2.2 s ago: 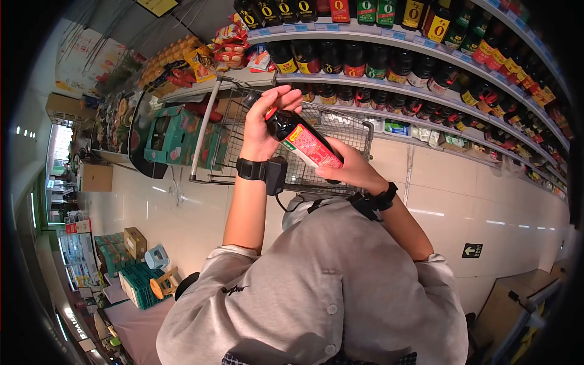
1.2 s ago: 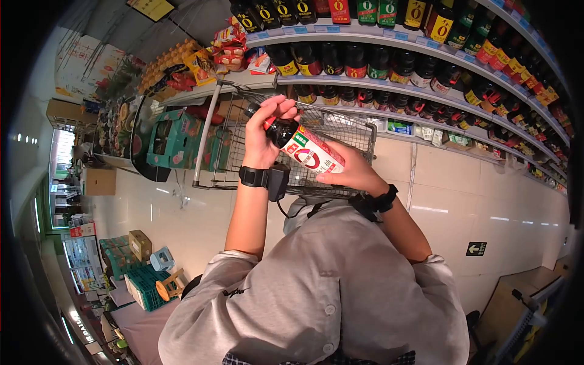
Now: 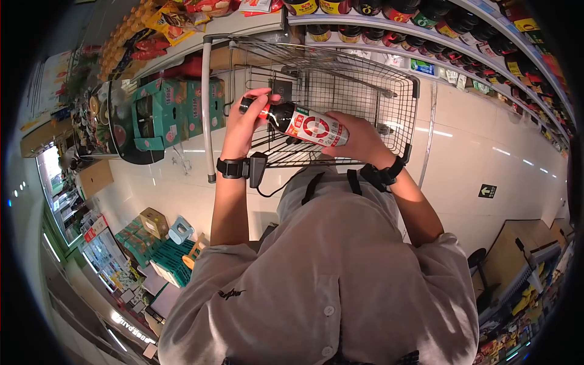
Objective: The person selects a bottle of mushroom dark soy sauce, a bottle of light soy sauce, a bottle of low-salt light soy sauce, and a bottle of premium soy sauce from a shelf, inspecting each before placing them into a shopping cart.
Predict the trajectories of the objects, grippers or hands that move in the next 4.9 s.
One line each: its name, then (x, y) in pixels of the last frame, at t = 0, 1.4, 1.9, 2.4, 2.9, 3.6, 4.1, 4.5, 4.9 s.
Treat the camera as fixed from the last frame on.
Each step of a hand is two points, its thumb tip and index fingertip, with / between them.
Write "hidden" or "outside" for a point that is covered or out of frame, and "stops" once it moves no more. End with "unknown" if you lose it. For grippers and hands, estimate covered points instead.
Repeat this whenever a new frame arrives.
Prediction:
soy sauce bottle with red ring on white label: (301, 123) (303, 106) (299, 111) (299, 111) (299, 111) (299, 111) hidden hidden hidden
soy sauce bottle with red-panel and white label: hidden hidden hidden hidden hidden hidden (347, 123) (331, 160) (318, 169)
left hand: (262, 96)/(267, 90) (299, 109)/(294, 105) (294, 106)/(290, 107) (237, 104)/(245, 97) unknown
right hand: (328, 151)/(328, 114) (298, 113)/(305, 108) (340, 126)/(338, 124) (445, 112)/(438, 103) unknown

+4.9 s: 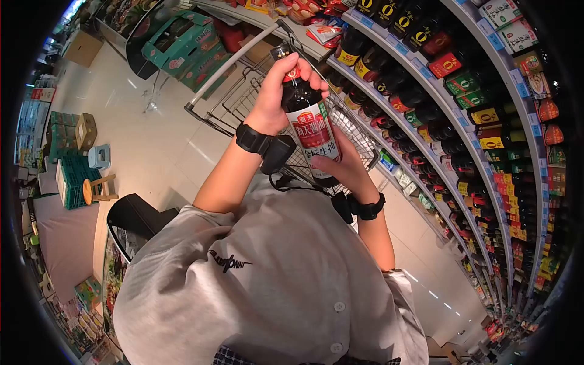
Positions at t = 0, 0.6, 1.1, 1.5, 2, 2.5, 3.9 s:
soy sauce bottle with red-panel and white label: (308, 123) (270, 101) (261, 98) (259, 88) (256, 95) (258, 99) (258, 103)
left hand: (292, 53)/(302, 77) (230, 42)/(243, 56) (221, 33)/(242, 42) (218, 31)/(232, 37) (218, 30)/(227, 37) (205, 37)/(234, 28) (213, 41)/(243, 35)
right hand: (311, 160)/(316, 125) (264, 143)/(282, 109) (267, 139)/(268, 118) (249, 139)/(276, 102) (258, 135)/(263, 120) (262, 146)/(283, 119) (261, 147)/(269, 123)

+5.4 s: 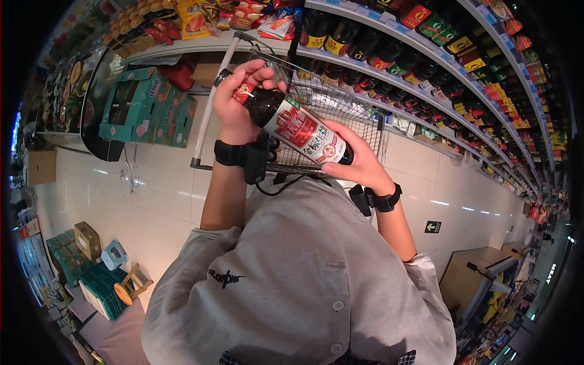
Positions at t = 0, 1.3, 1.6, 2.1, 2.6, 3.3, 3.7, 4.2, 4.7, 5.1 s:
soy sauce bottle with red-panel and white label: (292, 123) (290, 125) (288, 125) (300, 117) (308, 112) (310, 108) (323, 115) (327, 104) (299, 100) (285, 111)
left hand: (237, 71)/(259, 62) (226, 75)/(244, 58) (226, 69)/(242, 63) (231, 67)/(266, 55) (293, 87)/(299, 60) (269, 59)/(280, 55) (310, 82)/(306, 67) (327, 87)/(325, 75) (301, 97)/(296, 91) (289, 109)/(284, 104)
right hand: (324, 170)/(322, 123) (333, 176)/(329, 122) (331, 161)/(318, 130) (350, 134)/(322, 127) (348, 126)/(323, 126) (344, 139)/(346, 118) (353, 126)/(334, 136) (342, 110)/(328, 131) (311, 102)/(302, 107) (291, 111)/(286, 113)

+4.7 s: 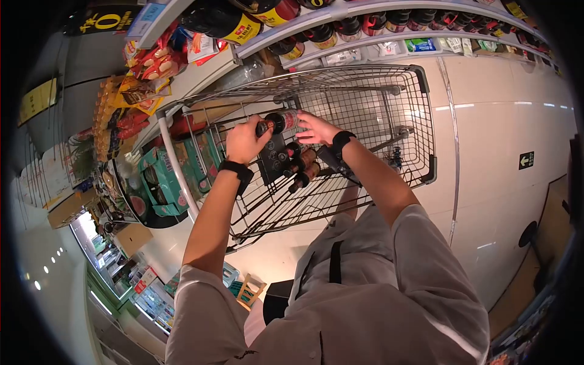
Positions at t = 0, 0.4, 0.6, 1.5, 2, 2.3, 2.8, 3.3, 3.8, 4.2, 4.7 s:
soy sauce bottle with red-panel and white label: (279, 122) (283, 128) (288, 133) stops
left hand: (271, 131)/(262, 124) (282, 130)/(275, 125) (286, 136)/(279, 129) (353, 203)/(349, 191) (439, 296)/(452, 250) unknown
right hand: (297, 113)/(299, 114) (291, 124)/(292, 122) (293, 129)/(293, 125) (348, 116)/(335, 108) outside unknown

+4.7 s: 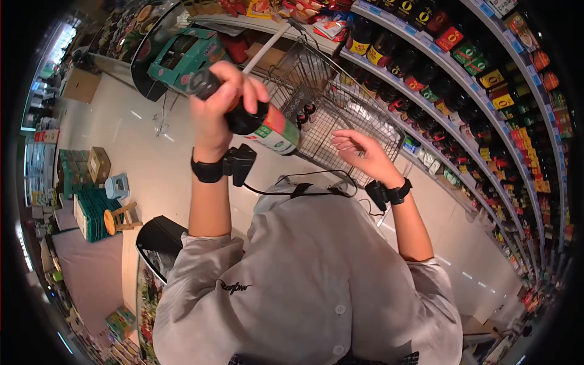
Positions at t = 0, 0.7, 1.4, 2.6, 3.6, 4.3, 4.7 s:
soy sauce bottle with white and green label: (255, 119) (223, 143) (336, 123) (398, 102) (383, 95) stops
left hand: (238, 82)/(241, 93) (196, 113)/(204, 120) (363, 108)/(360, 109) (374, 40)/(383, 51) (353, 45)/(366, 43) (350, 28)/(361, 37) (347, 32)/(353, 43)
right hand: (339, 156)/(333, 133) (319, 187)/(318, 168) (338, 152)/(336, 111) (413, 147)/(413, 117) (399, 141)/(399, 107) (403, 119)/(394, 105) (401, 126)/(398, 104)

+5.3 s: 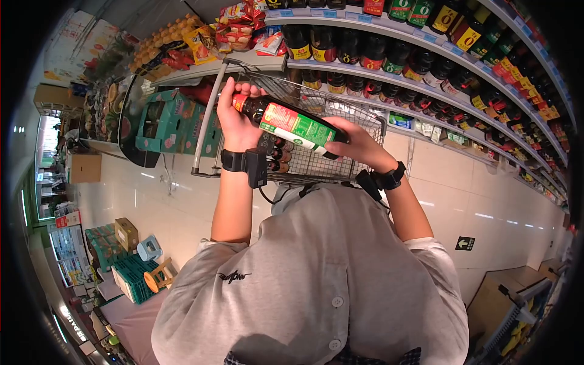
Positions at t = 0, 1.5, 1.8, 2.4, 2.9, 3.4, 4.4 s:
soy sauce bottle with white and green label: (287, 122) (289, 109) (287, 109) (292, 97) (287, 108) (288, 115) (295, 70)
left hand: (226, 80)/(237, 87) (234, 78)/(247, 79) (242, 96)/(247, 96) (289, 98)/(283, 95) (285, 112)/(280, 108) (287, 117)/(282, 114) (168, 27)/(180, 27)
right hand: (327, 148)/(319, 130) (334, 123)/(323, 115) (326, 127)/(321, 115) (295, 108)/(298, 107) (285, 113)/(287, 116) (287, 123)/(290, 121) (430, 39)/(420, 34)

